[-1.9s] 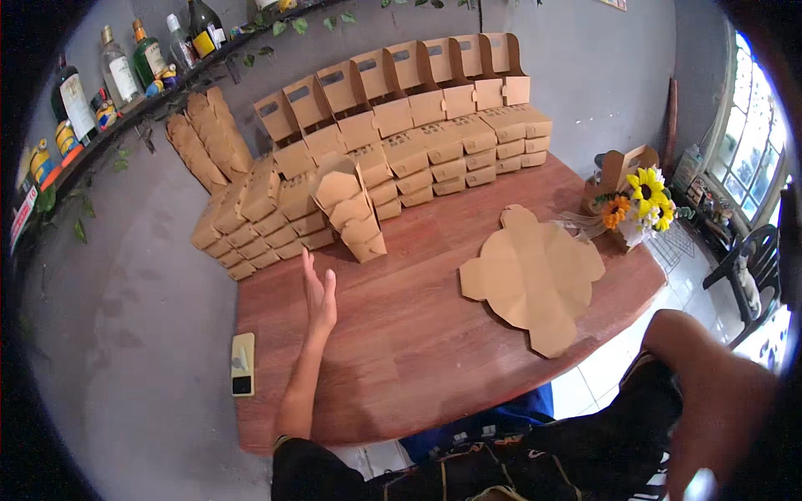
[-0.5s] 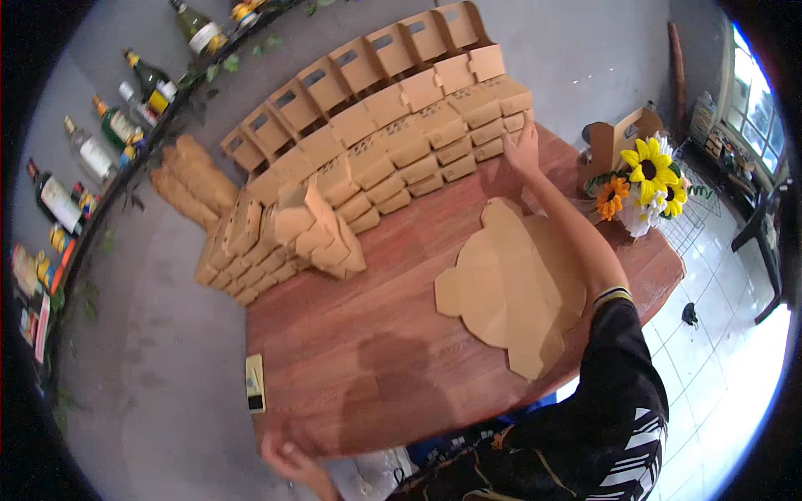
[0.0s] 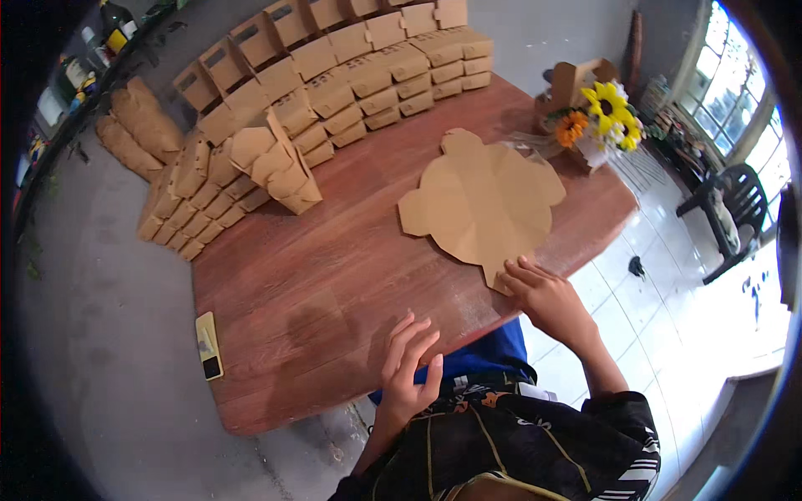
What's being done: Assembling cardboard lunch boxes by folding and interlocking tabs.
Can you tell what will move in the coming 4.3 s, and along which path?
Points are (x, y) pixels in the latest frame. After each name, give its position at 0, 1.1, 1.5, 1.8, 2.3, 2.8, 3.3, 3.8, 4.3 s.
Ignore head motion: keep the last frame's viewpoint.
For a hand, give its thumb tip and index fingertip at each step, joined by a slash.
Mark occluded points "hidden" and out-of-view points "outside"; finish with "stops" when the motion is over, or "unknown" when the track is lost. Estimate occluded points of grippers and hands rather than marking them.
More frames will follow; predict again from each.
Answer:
brown cardboard lunch box blank: (482, 207) (490, 183) (439, 215) (397, 321) (313, 372) (286, 276) (295, 275) (313, 284) (323, 312)
left hand: (439, 354)/(433, 332) (443, 325)/(441, 299) (352, 306)/(251, 260) (352, 324)/(254, 299) (275, 359)/(235, 347) (282, 342)/(300, 307) (286, 324)/(289, 291) (313, 332)/(309, 307) (347, 342)/(316, 318)
right hand: (518, 303)/(501, 275) (553, 232)/(550, 225) (561, 135)/(544, 146) (394, 202)/(397, 220) (377, 346)/(326, 326) (350, 376)/(309, 338) (343, 330)/(339, 312) (339, 315)/(358, 309) (334, 275)/(326, 254)

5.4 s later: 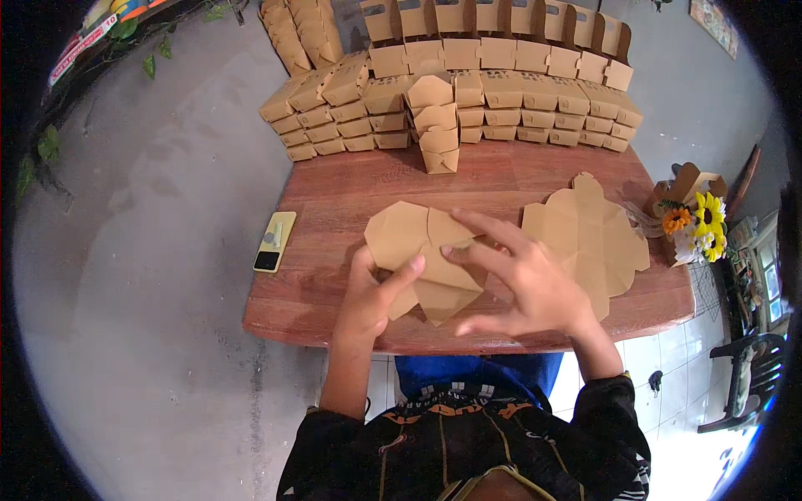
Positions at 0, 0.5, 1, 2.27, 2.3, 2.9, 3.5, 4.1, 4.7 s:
brown cardboard lunch box blank: (424, 261) (460, 255) (448, 293) (440, 274) (440, 274) (440, 272) (477, 98) (428, 53) (434, 70)
left hand: (418, 263)/(411, 238) (435, 316)/(427, 273) (425, 280)/(426, 261) (434, 292)/(431, 263) (434, 293)/(432, 265) (460, 298)/(446, 268) (386, 77)/(383, 65) (424, 94)/(423, 90) (422, 94)/(408, 79)
right hand: (470, 298)/(457, 255) (494, 219)/(491, 201) (472, 256)/(459, 241) (471, 294)/(483, 293) (472, 292)/(484, 293) (459, 293)/(479, 225) (499, 113)/(497, 47) (435, 53)/(448, 30) (446, 89)/(436, 49)

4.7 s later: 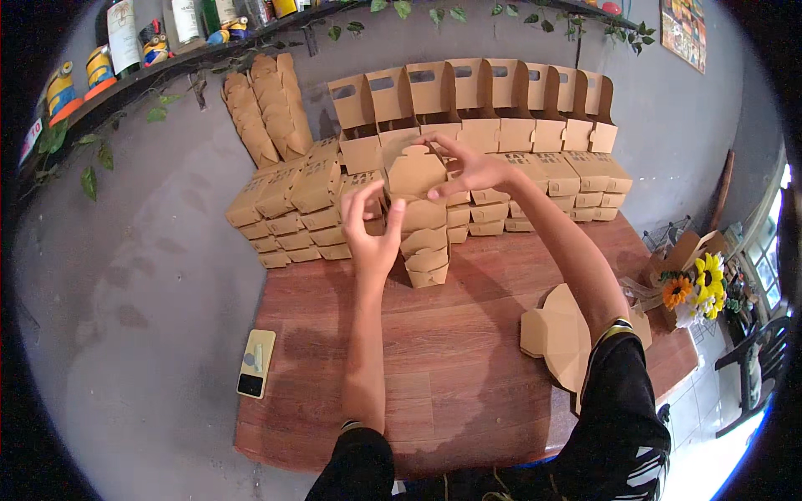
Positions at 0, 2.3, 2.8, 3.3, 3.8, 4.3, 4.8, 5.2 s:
brown cardboard lunch box blank: (564, 338) (564, 338) (587, 337) (548, 283) (420, 408) (441, 409) (430, 418) (427, 418)
left hand: (403, 205)/(386, 186) (571, 404)/(585, 396) (589, 402)/(590, 393) (510, 352)/(500, 323) (374, 448)/(313, 432) (402, 464)/(407, 444) (354, 484)/(387, 447) (404, 484)/(389, 435)

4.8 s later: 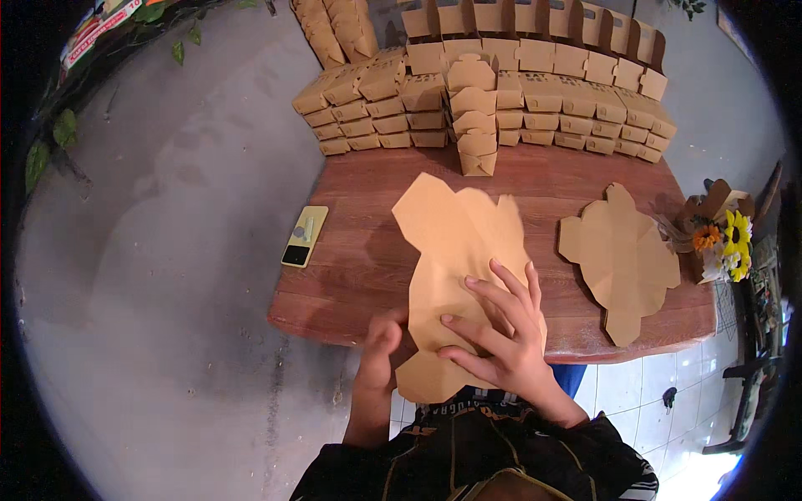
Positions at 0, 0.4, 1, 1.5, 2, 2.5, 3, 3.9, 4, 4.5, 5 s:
brown cardboard lunch box blank: (466, 286) (466, 292) (459, 293) (467, 320) (483, 290) (463, 285) (459, 289) (481, 263) (484, 261) (477, 267) (510, 269)
left hand: (384, 328)/(423, 299) (430, 350)/(425, 297) (429, 343)/(424, 299) (427, 348)/(427, 308) (458, 337)/(460, 294) (469, 319)/(452, 266) (463, 320)/(449, 268) (462, 289)/(461, 248) (467, 285)/(462, 251) (484, 308)/(476, 279) (439, 367)/(464, 300)
right hand: (446, 357)/(447, 323) (484, 324)/(524, 262) (461, 378)/(450, 338) (494, 313)/(534, 246) (507, 287)/(532, 219) (522, 309)/(516, 285) (516, 315)/(505, 297) (492, 322)/(499, 313) (496, 310)/(506, 306) (500, 293)/(516, 280) (533, 320)/(553, 234)

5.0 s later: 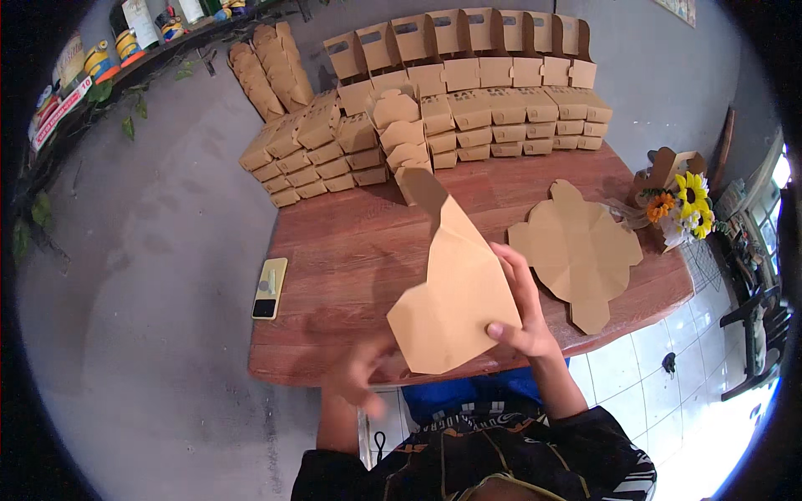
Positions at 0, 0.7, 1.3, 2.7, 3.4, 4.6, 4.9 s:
brown cardboard lunch box blank: (457, 288) (419, 289) (428, 293) (412, 317) (432, 304) (429, 61) (395, 41)
left hand: (407, 391)/(420, 325) (415, 337)/(416, 308) (411, 311)/(405, 287) (420, 340)/(402, 300) (439, 317)/(430, 295) (362, 91)/(352, 76) (376, 106)/(370, 100)
right hand: (485, 331)/(490, 247) (439, 327)/(440, 313) (452, 322)/(462, 321) (468, 319)/(452, 309) (467, 358)/(454, 307) (446, 71)/(461, 25) (406, 41)/(427, 13)

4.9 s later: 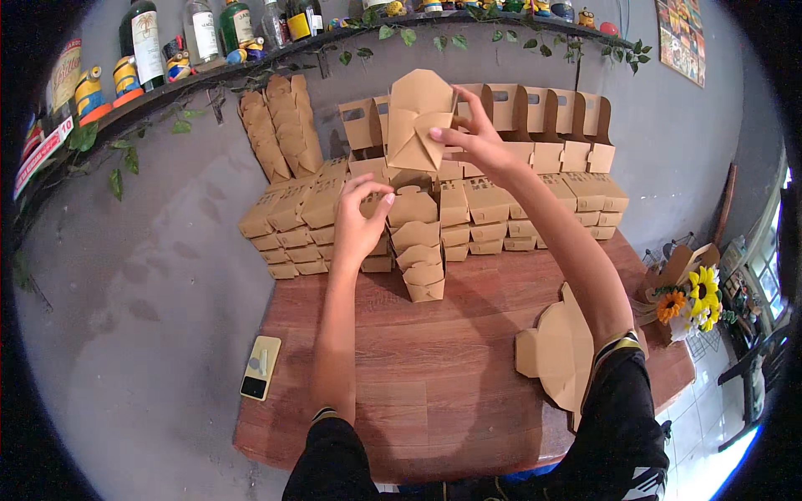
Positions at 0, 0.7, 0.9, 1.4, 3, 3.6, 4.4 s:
brown cardboard lunch box blank: (419, 123) (407, 157) (403, 167) (406, 183) (416, 176) (335, 139) hidden
stack of nested cardboard boxes: (420, 258) (420, 258) (420, 258) (420, 258) (420, 238) (354, 216) (274, 146)
left hand: (390, 196)/(385, 188) (398, 208)/(395, 203) (399, 210)/(395, 205) (395, 211)/(391, 206) (443, 277)/(392, 252) (397, 276)/(328, 242) (286, 184)/(244, 153)
right hand: (432, 127)/(455, 91) (422, 169)/(420, 114) (423, 192)/(406, 130) (429, 212)/(415, 163) (419, 211)/(447, 151) (445, 223)/(481, 129) (496, 298)/(471, 208)

